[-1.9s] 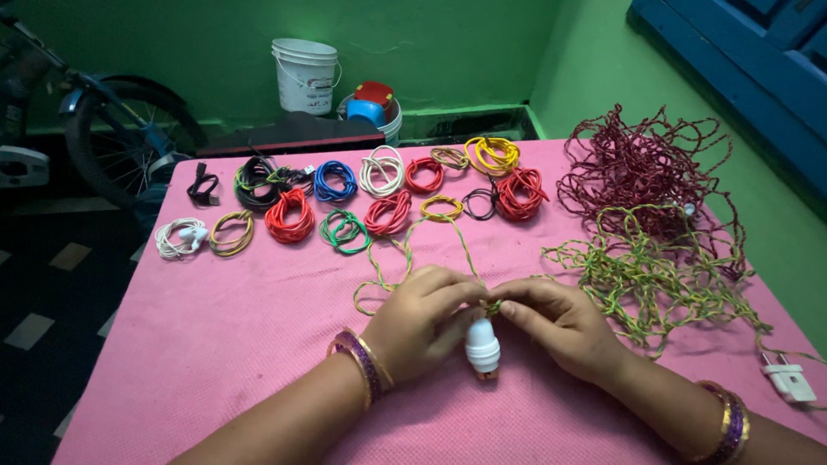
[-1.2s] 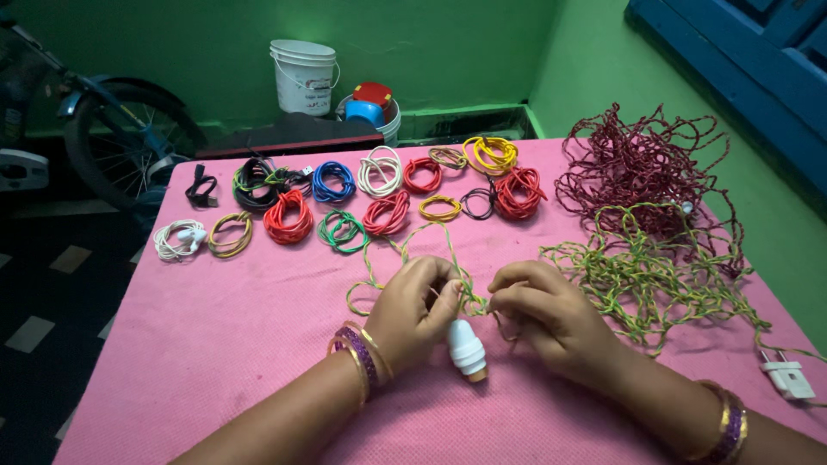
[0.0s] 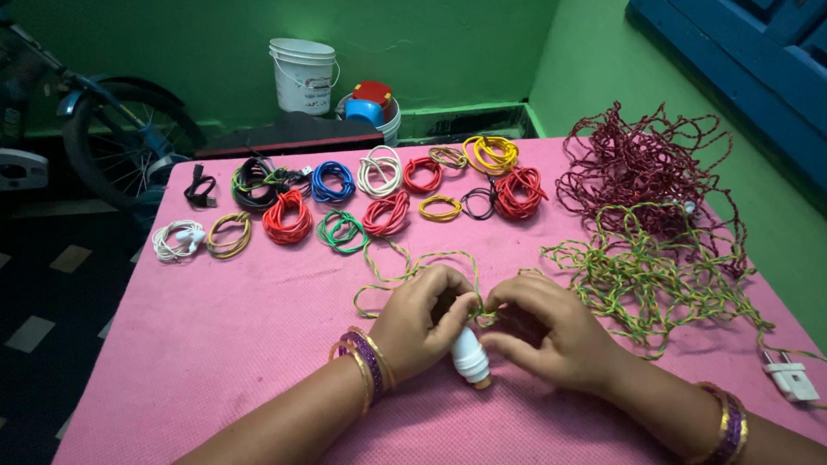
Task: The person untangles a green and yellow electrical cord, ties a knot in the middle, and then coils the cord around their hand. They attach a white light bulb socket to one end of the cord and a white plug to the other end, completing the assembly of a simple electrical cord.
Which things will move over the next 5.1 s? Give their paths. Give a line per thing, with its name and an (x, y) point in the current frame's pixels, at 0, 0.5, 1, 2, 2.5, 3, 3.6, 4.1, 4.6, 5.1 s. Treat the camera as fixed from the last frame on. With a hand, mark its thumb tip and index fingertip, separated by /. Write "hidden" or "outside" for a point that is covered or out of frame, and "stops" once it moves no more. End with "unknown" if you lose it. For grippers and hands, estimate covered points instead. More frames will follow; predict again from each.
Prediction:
left hand: (472, 301)/(463, 294) (471, 296)/(470, 292) (477, 300)/(469, 294) (458, 358)/(485, 304) (478, 342)/(476, 303) (466, 337)/(473, 303) (466, 318)/(461, 303) (464, 324)/(468, 305) (458, 325)/(470, 299) (464, 334)/(480, 307)
right hand: (496, 340)/(496, 307) (508, 300)/(498, 304) (494, 327)/(492, 298) (508, 418)/(494, 325) (497, 395)/(500, 332) (502, 396)/(493, 328) (493, 377)/(500, 322) (487, 364)/(495, 324) (498, 364)/(490, 320) (498, 341)/(507, 320)

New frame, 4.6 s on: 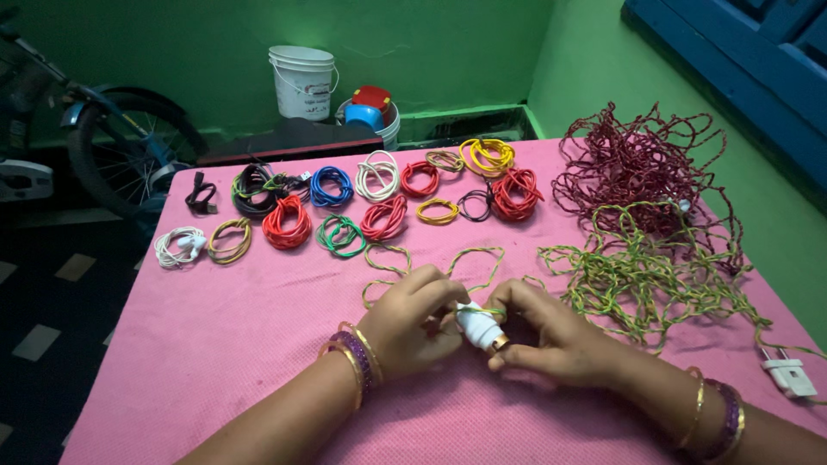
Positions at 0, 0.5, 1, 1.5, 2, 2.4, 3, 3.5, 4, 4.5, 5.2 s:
green and yellow cord with white socket and plug: (627, 279) (628, 278) (624, 277) (625, 277) (663, 277) (609, 274) (615, 278) (673, 269) (661, 264) (642, 279) (636, 280)
left hand: (454, 325)/(465, 300) (460, 335)/(475, 307) (436, 309)/(449, 261) (464, 336)/(487, 292) (442, 282)/(432, 287) (418, 265)/(399, 288) (466, 309)/(456, 304) (471, 333)/(475, 299) (473, 329)/(469, 317) (479, 342)/(477, 319) (458, 313)/(440, 267)
right hand: (494, 364)/(486, 320) (494, 341)/(502, 319) (507, 306)/(522, 303) (504, 335)/(495, 313) (567, 266)/(551, 253) (624, 204)/(630, 194) (618, 212)/(619, 202) (548, 292)/(550, 282) (522, 357)/(521, 324) (658, 208)/(659, 197) outside

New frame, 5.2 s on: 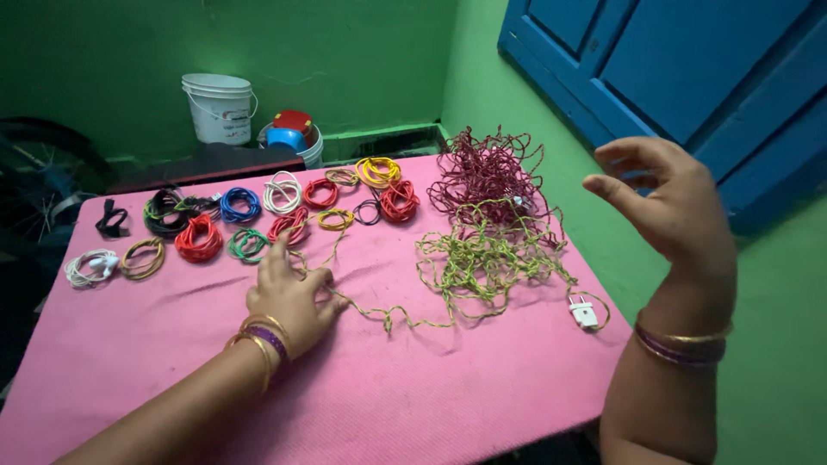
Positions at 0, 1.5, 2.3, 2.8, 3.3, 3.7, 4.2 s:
green and yellow cord with white socket and plug: (481, 265) (457, 279) (464, 283) (493, 284) (502, 285) (441, 285) (446, 271)
left hand: (344, 304)/(330, 268) (396, 298)/(348, 236) (422, 314)/(442, 240) (495, 276)/(528, 241) (523, 270)/(535, 273) (420, 283)/(460, 251) (374, 275)/(366, 213)
right hand: (586, 182)/(602, 155) (587, 387)/(556, 329) (537, 316)/(497, 285) (526, 328)/(505, 287) (454, 315)/(462, 282) (466, 342)/(444, 320) (356, 267)/(333, 211)

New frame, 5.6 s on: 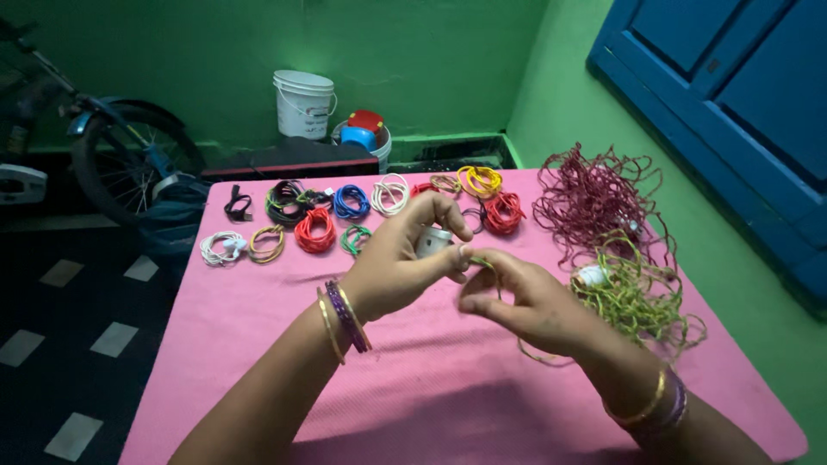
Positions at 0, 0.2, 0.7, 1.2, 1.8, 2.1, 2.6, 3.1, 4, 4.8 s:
green and yellow cord with white socket and plug: (623, 300) (589, 329) (602, 283) (615, 293) (608, 288) (616, 274) (647, 272) (611, 252) (555, 309) (541, 303)
left hand: (464, 251)/(459, 229) (420, 264)/(410, 254) (470, 234)/(482, 264) (487, 313)/(474, 330) (375, 181)/(362, 117) (397, 240)/(429, 166) (463, 305)/(505, 275) (363, 174)/(404, 163) (325, 161)/(295, 127) (305, 164)/(272, 125)
right hand: (469, 305)/(456, 274) (497, 270)/(487, 275) (480, 276)/(470, 249) (571, 225)/(563, 209) (435, 271)/(424, 264) (477, 269)/(476, 254) (503, 245)/(507, 232) (478, 235)/(477, 242) (524, 278)/(509, 269) (528, 270)/(505, 254)

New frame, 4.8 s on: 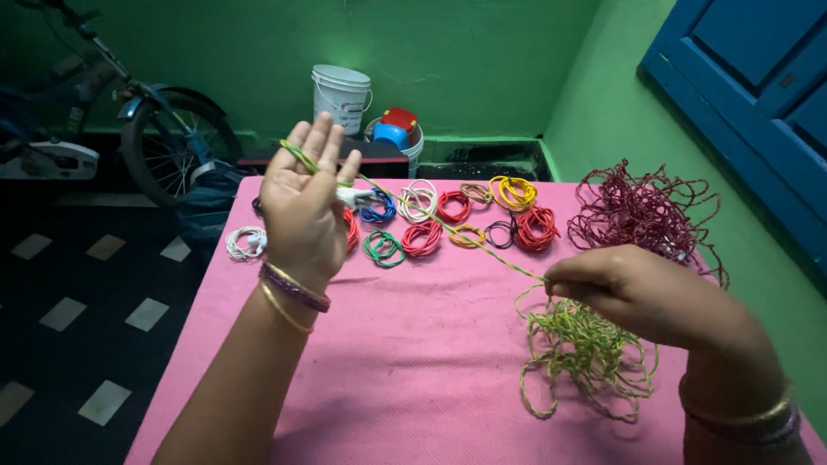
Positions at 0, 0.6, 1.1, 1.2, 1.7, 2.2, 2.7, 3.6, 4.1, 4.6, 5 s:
green and yellow cord with white socket and plug: (579, 341) (582, 336) (593, 333) (591, 328) (607, 343) (639, 361) (686, 366) (670, 352) (668, 371) (713, 374) (694, 365)
left hand: (334, 163)/(303, 118) (369, 218)/(375, 127) (477, 332)/(486, 314) (491, 292)/(501, 294) (322, 137)/(343, 178) (332, 144)/(350, 186) (354, 153)/(367, 185) (197, 134)/(229, 156) (235, 122)/(265, 139) (338, 148)/(357, 175) (418, 191)/(428, 224)
right hand: (566, 300)/(541, 278) (596, 285)/(577, 259) (640, 205)/(631, 193) (639, 184)/(635, 177) (583, 281)/(588, 203) (636, 368)/(626, 315) (702, 408)/(698, 305) (657, 349)/(636, 303) (634, 340)/(651, 288) (464, 326)/(481, 224) (454, 252)/(442, 230)

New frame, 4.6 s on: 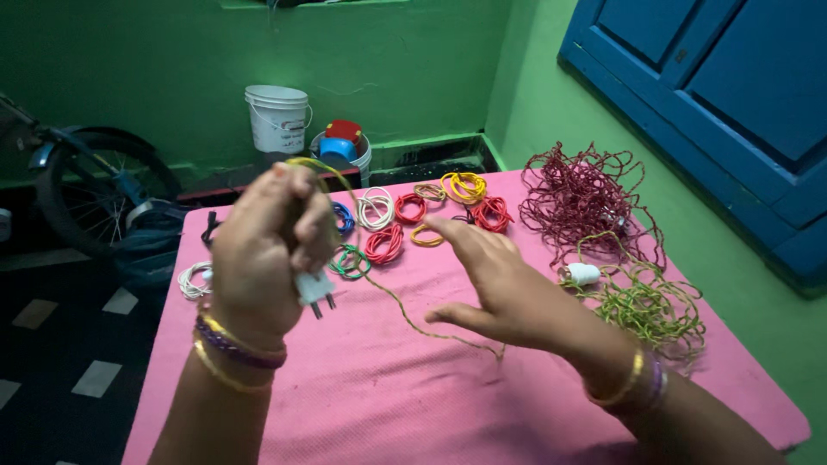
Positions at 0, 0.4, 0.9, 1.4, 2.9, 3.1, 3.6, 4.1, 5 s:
green and yellow cord with white socket and plug: (640, 314) (627, 311) (623, 306) (648, 298) (638, 291) (587, 316) (609, 304) (556, 320) (622, 293)
left hand: (277, 168)/(300, 192) (362, 198)/(377, 227) (337, 191)/(372, 212) (384, 276)/(430, 235) (311, 188)/(338, 169) (418, 264)/(433, 273) (383, 250)/(403, 203) (434, 313)/(457, 322) (439, 292)/(458, 299)
right hand: (430, 318)/(429, 220) (408, 250)/(394, 231) (415, 242)/(395, 249) (469, 263)/(464, 248) (451, 285)/(446, 275) (474, 243)/(475, 235) (418, 276)/(401, 269) (465, 250)/(454, 241) (453, 247)/(446, 255)

